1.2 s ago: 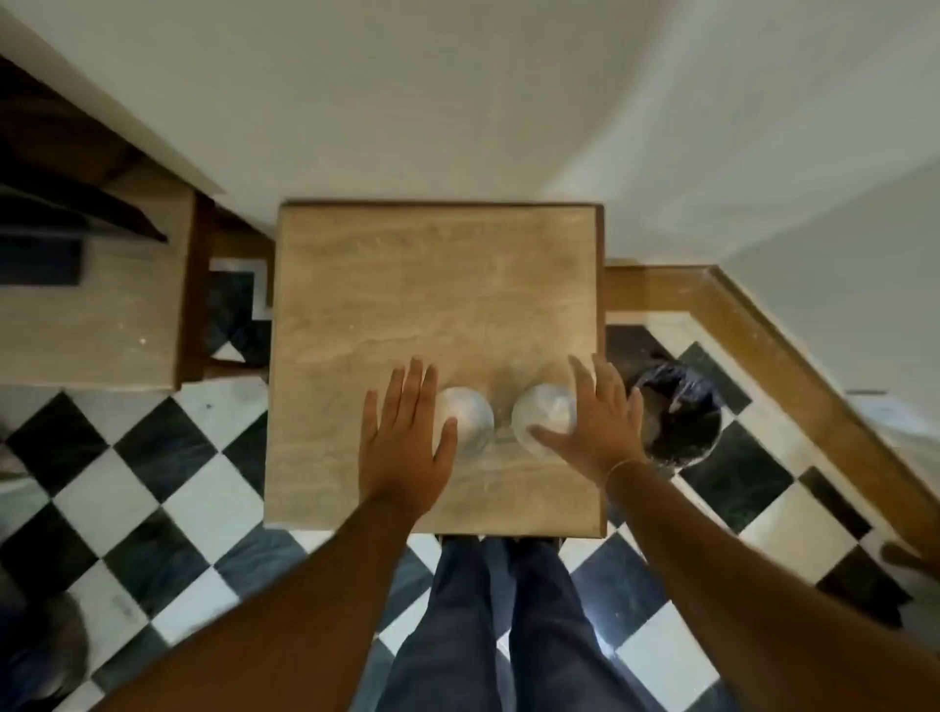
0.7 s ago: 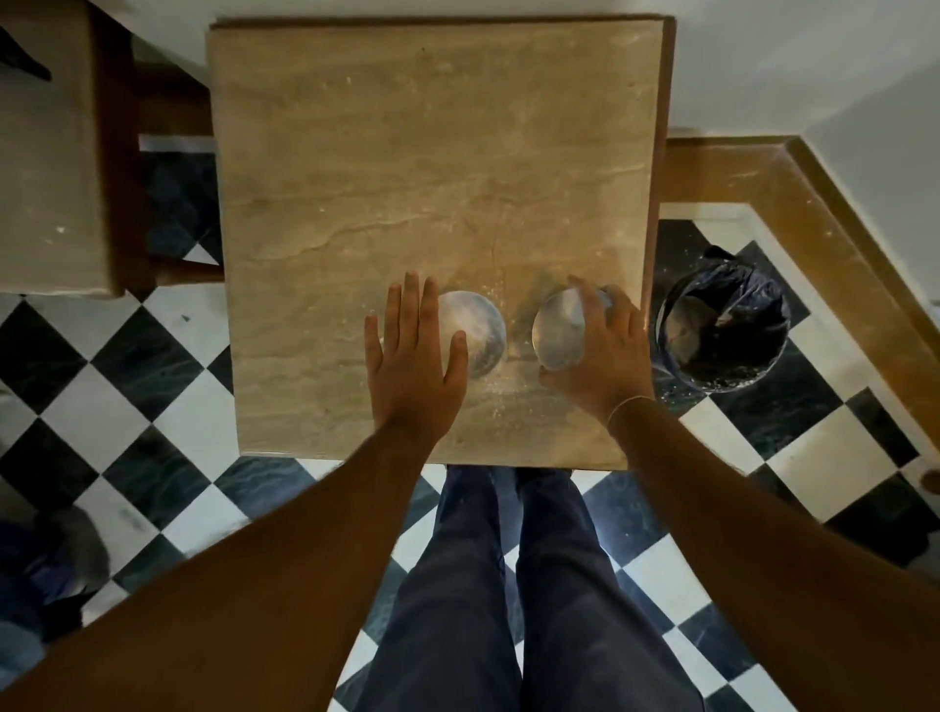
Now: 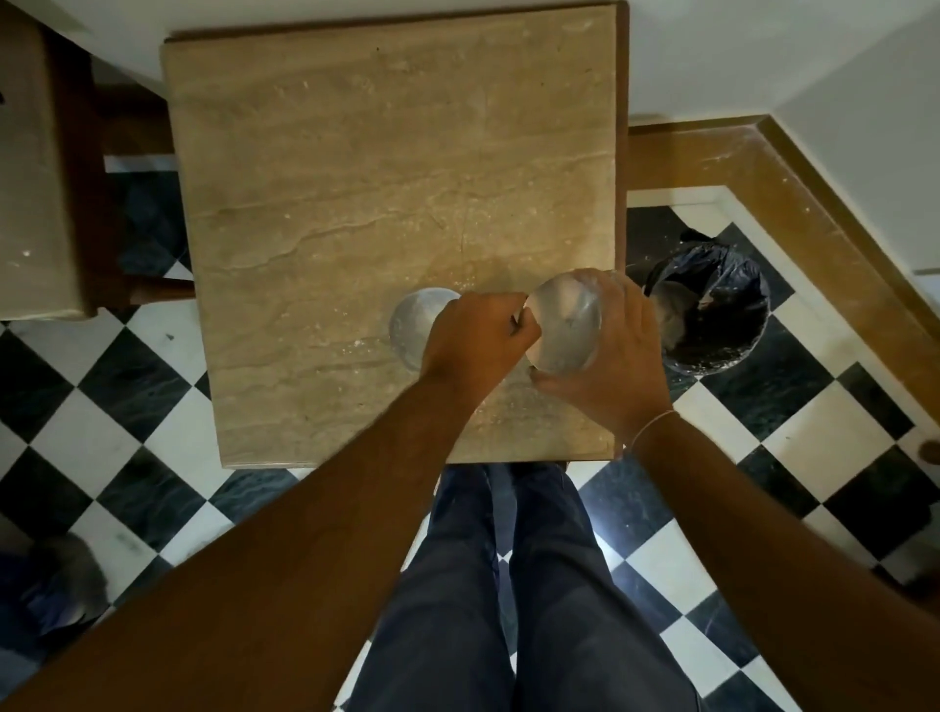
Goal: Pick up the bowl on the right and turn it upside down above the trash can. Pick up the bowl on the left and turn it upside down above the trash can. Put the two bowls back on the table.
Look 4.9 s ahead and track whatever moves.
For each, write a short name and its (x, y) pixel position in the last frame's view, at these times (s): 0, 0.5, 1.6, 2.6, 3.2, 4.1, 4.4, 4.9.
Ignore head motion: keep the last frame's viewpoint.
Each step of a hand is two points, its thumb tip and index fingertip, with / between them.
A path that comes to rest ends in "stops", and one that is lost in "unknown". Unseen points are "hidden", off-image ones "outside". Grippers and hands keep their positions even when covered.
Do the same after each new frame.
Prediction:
small steel bowl: (567, 323) (660, 379) (761, 276) (721, 320) (575, 322) (560, 323) stops
small steel bowl: (427, 327) (427, 327) (427, 327) (427, 327) (427, 327) (497, 319) (602, 333) (781, 322)
left hand: (522, 307)/(515, 325) (617, 329)/(621, 322) (436, 319)/(414, 270) (447, 352)/(381, 304) (494, 364)/(403, 283) (536, 366)/(481, 246) (639, 392)/(596, 244) (644, 377)/(570, 253)
right hand: (523, 375)/(575, 278) (698, 309)/(623, 338) (710, 269)/(798, 247) (715, 286)/(746, 300) (610, 277)/(594, 288) (601, 297)/(592, 322) (628, 284)/(580, 300) (826, 291)/(766, 290)

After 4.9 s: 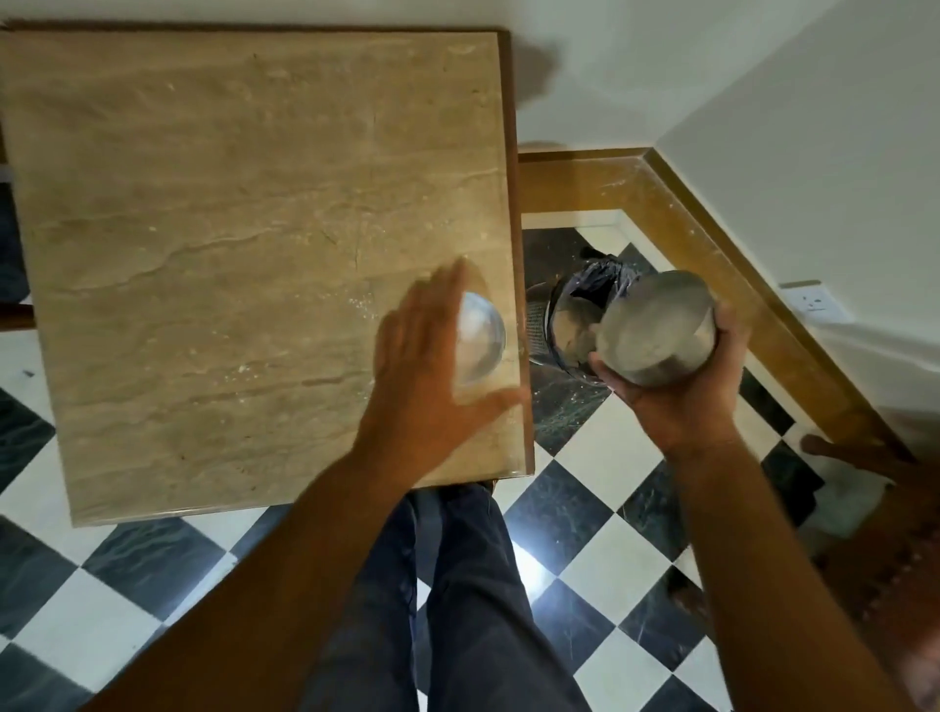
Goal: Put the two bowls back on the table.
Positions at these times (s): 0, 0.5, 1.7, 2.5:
small steel bowl: (656, 329) (653, 298) (548, 324) (296, 363)
left hand: (531, 387)/(451, 264) (341, 367)/(278, 318) (447, 424)/(368, 307) (348, 402)/(256, 312)
right hand: (689, 298)/(646, 300) (618, 276)/(684, 258) (587, 283)/(541, 283) (439, 352)/(486, 292)

